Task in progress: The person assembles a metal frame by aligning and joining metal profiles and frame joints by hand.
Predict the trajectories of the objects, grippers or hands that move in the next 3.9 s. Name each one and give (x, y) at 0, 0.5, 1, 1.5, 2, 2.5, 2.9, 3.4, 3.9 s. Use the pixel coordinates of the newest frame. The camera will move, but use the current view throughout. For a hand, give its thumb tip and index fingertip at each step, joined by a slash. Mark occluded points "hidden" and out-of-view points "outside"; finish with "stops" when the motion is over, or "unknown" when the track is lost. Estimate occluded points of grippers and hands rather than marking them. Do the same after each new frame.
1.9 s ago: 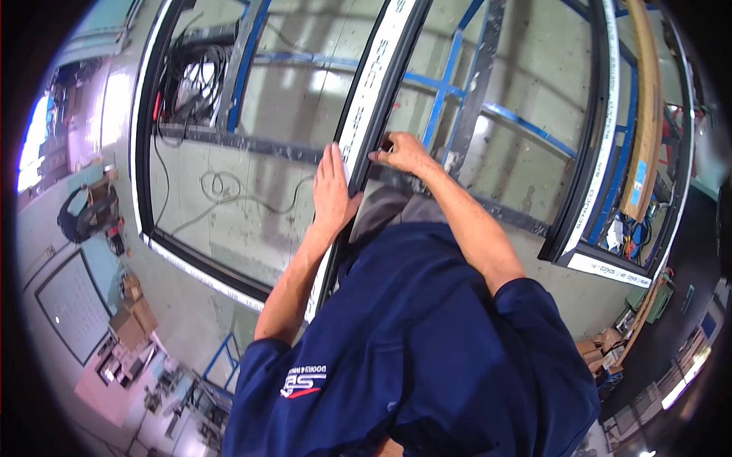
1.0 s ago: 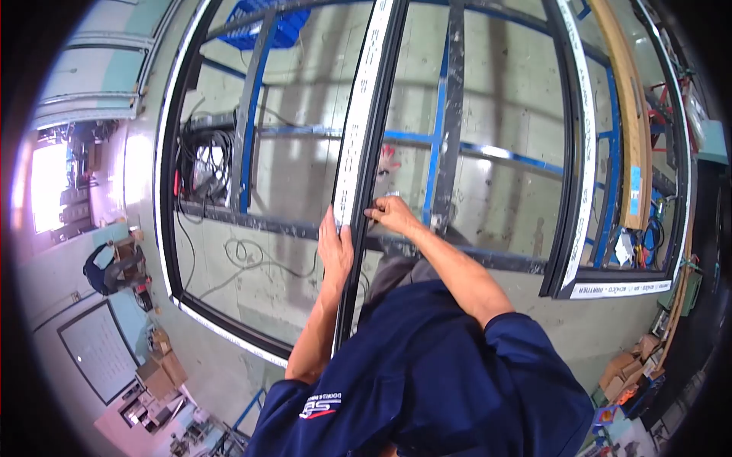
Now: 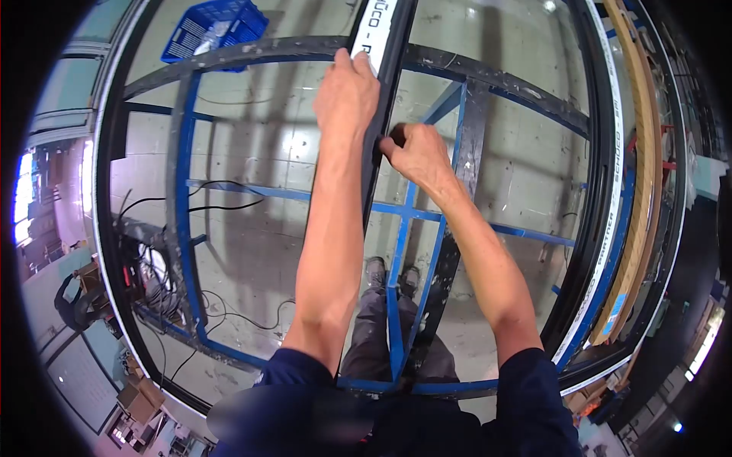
long black edge strip: (381, 131) (393, 80) (394, 71) (397, 61) (397, 55) (400, 67) stops
right hand: (385, 145)/(401, 149) (402, 82)/(413, 95) (401, 76)/(411, 88) (413, 37)/(420, 44) outside outside outside outside outside

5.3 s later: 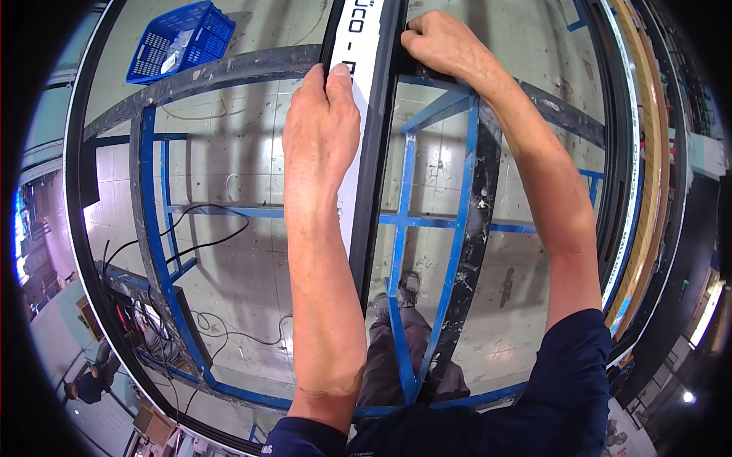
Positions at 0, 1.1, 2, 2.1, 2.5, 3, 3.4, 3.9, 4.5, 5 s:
long black edge strip: (391, 80) (384, 120) (376, 175) (376, 181) (372, 182) (370, 183) (368, 189) (365, 203) (364, 214) (362, 221)
left hand: (335, 65)/(330, 77) (335, 70)/(335, 75) (349, 86)/(340, 86) (352, 98)/(340, 82) (345, 86)/(326, 73) (360, 140)/(338, 109) (359, 291)/(335, 254) (352, 301)/(323, 266) (344, 301)/(321, 270) (347, 304)/(325, 274)
right hand: (406, 38)/(417, 44) (394, 154)/(403, 159) (390, 187)/(401, 190) (388, 192)/(398, 194) (383, 239)/(394, 246) (376, 264)/(389, 269) (381, 269)/(389, 274) (372, 280)/(383, 278) (374, 296)/(384, 300) (374, 307)/(382, 309)

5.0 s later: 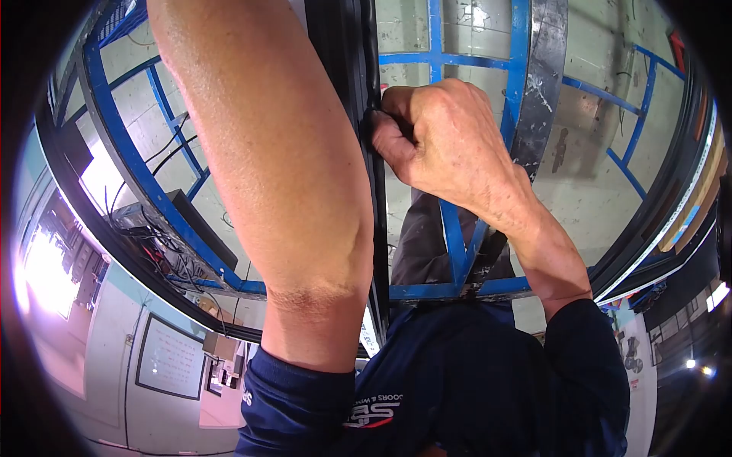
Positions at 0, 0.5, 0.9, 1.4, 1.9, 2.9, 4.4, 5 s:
long black edge strip: (369, 34) (371, 43) outside hidden hidden hidden outside hidden
left hand: (316, 115)/(278, 77) (319, 96)/(285, 60) unknown
right hand: (388, 132)/(405, 136) (387, 152)/(405, 161) (384, 141)/(404, 147) outside unknown

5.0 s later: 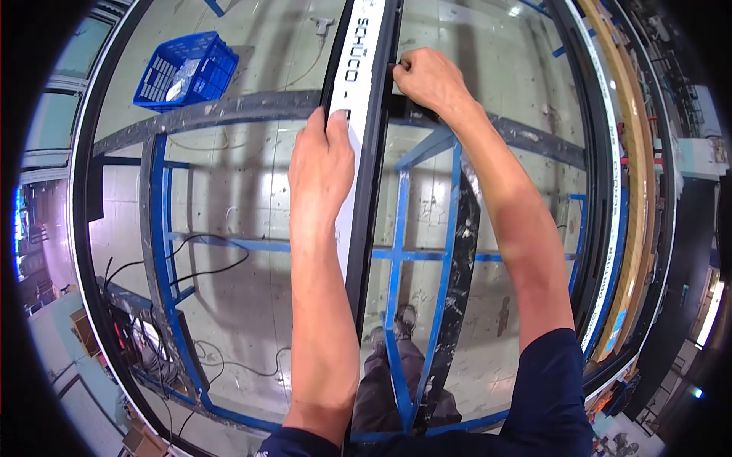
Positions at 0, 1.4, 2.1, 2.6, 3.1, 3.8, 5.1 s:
long black edge strip: (382, 120) (382, 122) (382, 124) (382, 124) (381, 126) (382, 133) (379, 143)
left hand: (333, 113)/(325, 112) (335, 112)/(322, 113) (335, 113)/(320, 115) (334, 113)/(323, 117) (332, 112)/(331, 123) (332, 115)/(335, 128) (334, 109)/(325, 117)
right hand: (398, 69)/(408, 78) (401, 64)/(406, 69) (398, 79)/(406, 84) (394, 113)/(406, 121) (390, 136)/(405, 145) (393, 154)/(404, 159) (381, 194)/(396, 202)

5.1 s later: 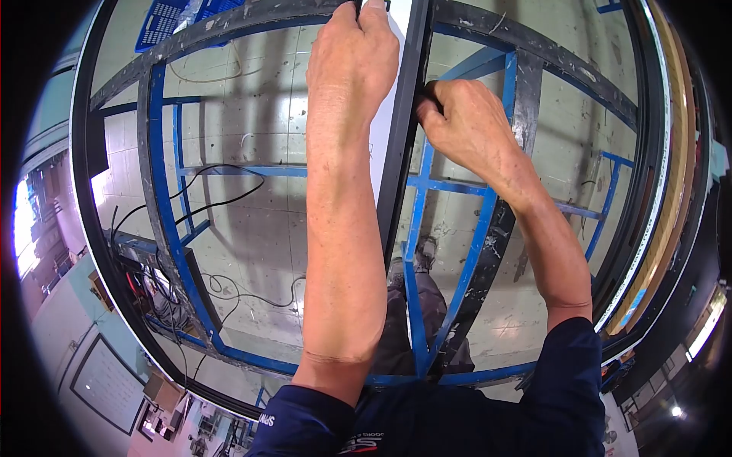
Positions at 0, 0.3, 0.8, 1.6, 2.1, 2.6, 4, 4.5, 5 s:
long black edge strip: (423, 46) (424, 29) (394, 213) (365, 378) (361, 347) (360, 379) (361, 371) (361, 362) (363, 362)
left hand: outside/(354, 14) (367, 2)/(349, 5) (387, 43)/(343, 15) (354, 429)/(326, 424) (354, 425)/(328, 422) (347, 428)/(329, 423) stops
right hand: (424, 105)/(440, 117) (404, 154)/(430, 98) (372, 341)/(385, 317) (366, 391)/(376, 373) (364, 349)/(372, 329) (361, 387)/(372, 373) (367, 378)/(372, 366) (365, 369)/(372, 357) (370, 369)/(377, 355)

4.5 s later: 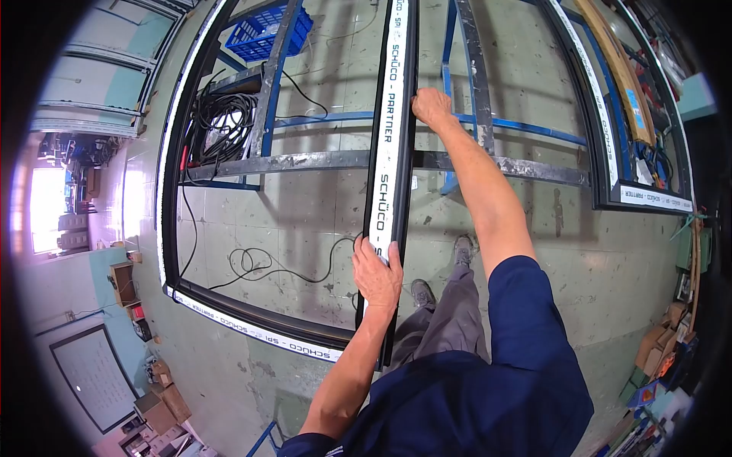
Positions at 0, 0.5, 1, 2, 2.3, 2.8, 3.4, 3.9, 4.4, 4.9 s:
long black edge strip: (412, 103) (413, 102) (412, 94) (412, 115) (412, 113) (411, 110) (412, 110) (413, 117) (412, 128) (412, 148)
right hand: (415, 99)/(420, 102) (420, 94)/(425, 97) (419, 83)/(420, 85) (415, 124)/(420, 124) (415, 127)/(420, 128) (414, 112)/(420, 115) (416, 121)/(421, 123) (414, 170)/(418, 172) (409, 197)/(415, 198) (407, 229)/(415, 227)

